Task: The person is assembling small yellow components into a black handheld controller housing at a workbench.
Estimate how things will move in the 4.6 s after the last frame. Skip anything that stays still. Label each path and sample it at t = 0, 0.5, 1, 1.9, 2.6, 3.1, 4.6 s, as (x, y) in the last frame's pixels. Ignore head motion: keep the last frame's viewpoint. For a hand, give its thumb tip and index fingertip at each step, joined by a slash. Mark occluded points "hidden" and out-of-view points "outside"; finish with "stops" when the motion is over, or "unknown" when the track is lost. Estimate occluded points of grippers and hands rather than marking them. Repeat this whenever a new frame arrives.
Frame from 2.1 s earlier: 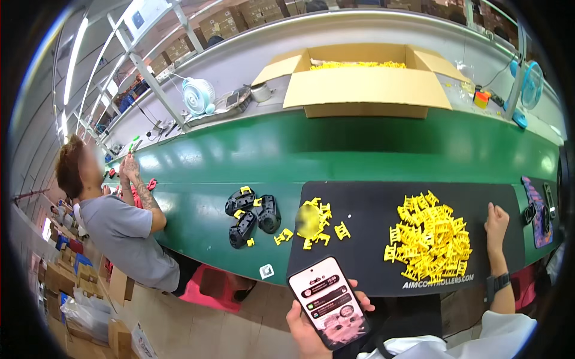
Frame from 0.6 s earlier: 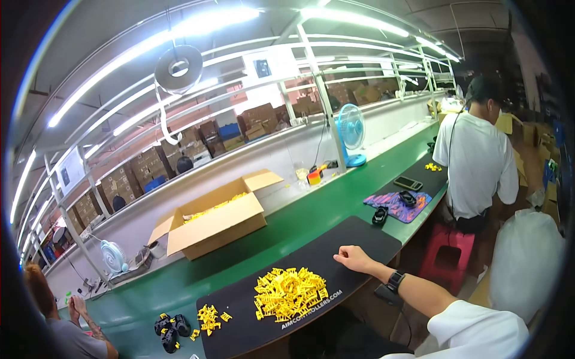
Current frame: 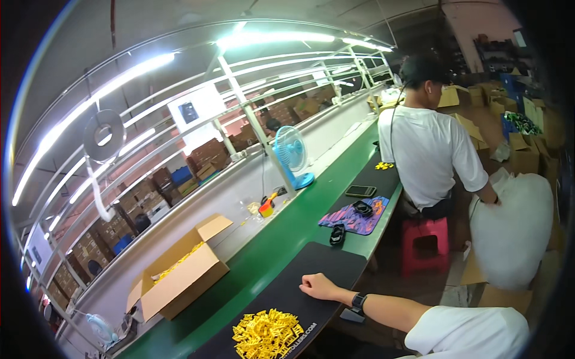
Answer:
left hand: outside outside outside (212, 328)/(215, 336) (222, 329)/(229, 330) (227, 330)/(232, 331) (230, 331)/(231, 332)
right hand: (298, 288)/(305, 288) (296, 291)/(305, 291) (292, 281)/(298, 286) (266, 287)/(268, 285) (271, 293)/(271, 292) stops

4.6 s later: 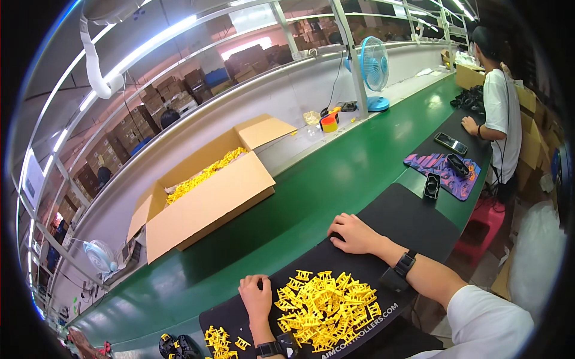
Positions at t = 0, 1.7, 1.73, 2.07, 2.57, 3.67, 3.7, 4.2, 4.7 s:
right hand: (334, 241)/(332, 235) (342, 231)/(342, 227) (342, 232)/(342, 227) (340, 232)/(339, 227) (332, 238)/(332, 233) stops

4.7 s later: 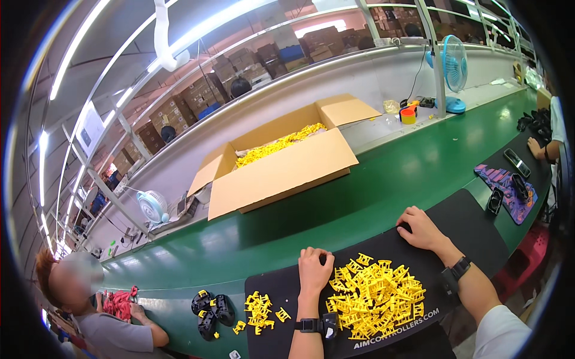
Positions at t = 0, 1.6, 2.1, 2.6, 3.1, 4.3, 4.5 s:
right hand: (400, 229)/(400, 225) (396, 233)/(400, 226) (398, 230)/(400, 226) (392, 234)/(397, 227) (386, 237)/(392, 230) stops

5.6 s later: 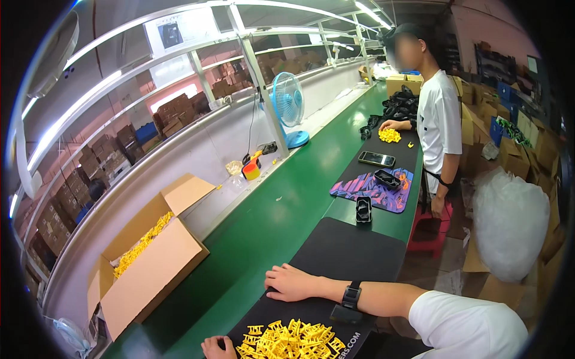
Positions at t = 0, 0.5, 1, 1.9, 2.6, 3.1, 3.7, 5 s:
left hand: (235, 330)/(230, 331) (222, 341)/(218, 338) (231, 320)/(230, 320) (223, 335)/(224, 334) (231, 333)/(232, 333) (228, 333)/(229, 333) stops
right hand: (271, 295)/(272, 288) (272, 294)/(271, 287) (274, 289)/(274, 285) (278, 290)/(274, 285) (285, 285)/(281, 283) (281, 285)/(277, 283) stops

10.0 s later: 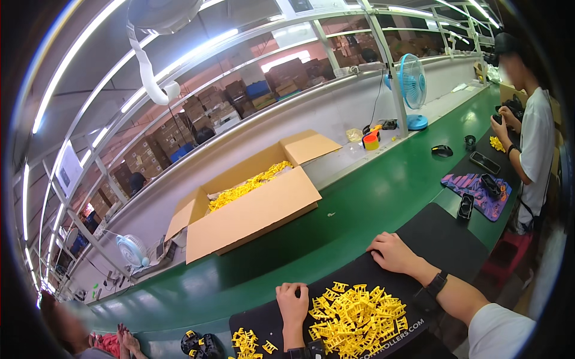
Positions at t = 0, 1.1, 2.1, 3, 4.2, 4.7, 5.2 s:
black controller housing with yellow part: (441, 151) (441, 151) (441, 151) (426, 161) hidden hidden hidden
left hand: (304, 285)/(304, 285) (290, 285)/(291, 285) (295, 287)/(295, 288) (303, 281)/(304, 279) (291, 285)/(298, 287) unknown

